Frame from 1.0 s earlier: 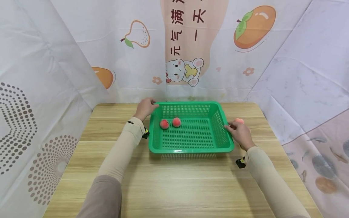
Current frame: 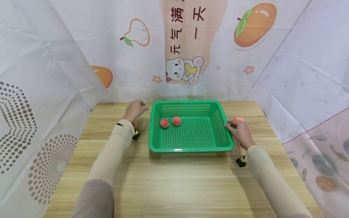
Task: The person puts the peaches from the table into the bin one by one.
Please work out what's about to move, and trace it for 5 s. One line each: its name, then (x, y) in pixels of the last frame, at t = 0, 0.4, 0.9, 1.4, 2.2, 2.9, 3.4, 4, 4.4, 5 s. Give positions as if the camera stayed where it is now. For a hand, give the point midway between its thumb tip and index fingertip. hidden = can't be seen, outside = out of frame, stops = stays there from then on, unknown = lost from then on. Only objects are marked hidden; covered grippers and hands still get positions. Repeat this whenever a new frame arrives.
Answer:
left hand: (149, 106) (145, 110) (141, 114) (137, 119) (133, 126) stops

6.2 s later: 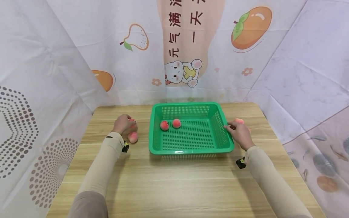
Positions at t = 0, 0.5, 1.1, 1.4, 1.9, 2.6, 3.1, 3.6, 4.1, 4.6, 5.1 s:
pink-red peach: (133, 124) (133, 119) (135, 115) (135, 113) (136, 108) (142, 105) (148, 103) (154, 103) (161, 106) (166, 109) (170, 113)
left hand: (134, 121) (136, 118) (138, 113) (138, 110) (139, 105) (145, 102) (151, 100) (158, 100) (165, 104) (171, 108) (175, 112)

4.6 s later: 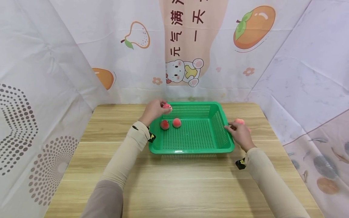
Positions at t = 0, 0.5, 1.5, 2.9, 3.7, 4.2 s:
pink-red peach: (167, 108) (171, 112) (172, 124) (167, 136) (165, 138) (167, 140)
left hand: (171, 107) (175, 111) (177, 123) (168, 135) (169, 136) (170, 131)

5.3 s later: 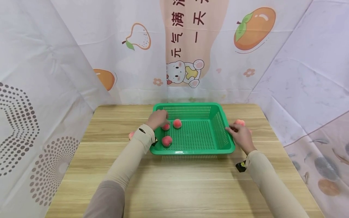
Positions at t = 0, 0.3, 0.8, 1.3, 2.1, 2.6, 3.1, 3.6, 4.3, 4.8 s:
left hand: (171, 121) (171, 118) (167, 115) (162, 113) (155, 115) (150, 117) (147, 119) (143, 123) (139, 131) (137, 135)

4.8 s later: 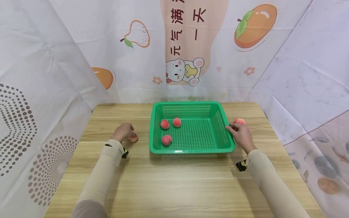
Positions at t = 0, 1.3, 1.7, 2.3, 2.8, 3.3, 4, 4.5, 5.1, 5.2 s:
pink peach: (133, 137) (133, 138) (133, 138) (133, 138) (133, 137) (132, 136) (132, 130) (133, 127) (133, 123) (133, 122)
left hand: (136, 134) (136, 135) (136, 135) (136, 135) (136, 134) (136, 132) (135, 127) (136, 124) (136, 120) (137, 119)

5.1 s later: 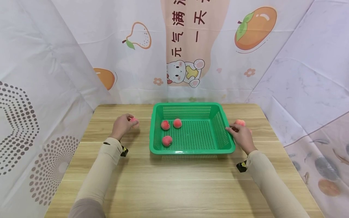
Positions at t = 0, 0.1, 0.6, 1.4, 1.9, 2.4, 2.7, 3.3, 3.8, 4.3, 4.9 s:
pink peach: (134, 123) (134, 122) (134, 121) (134, 119) (136, 117) (137, 116) (137, 115) (138, 114) (139, 113) (140, 111) (144, 110)
left hand: (137, 120) (137, 120) (138, 118) (138, 117) (139, 115) (140, 114) (141, 113) (141, 111) (143, 110) (144, 108) (147, 108)

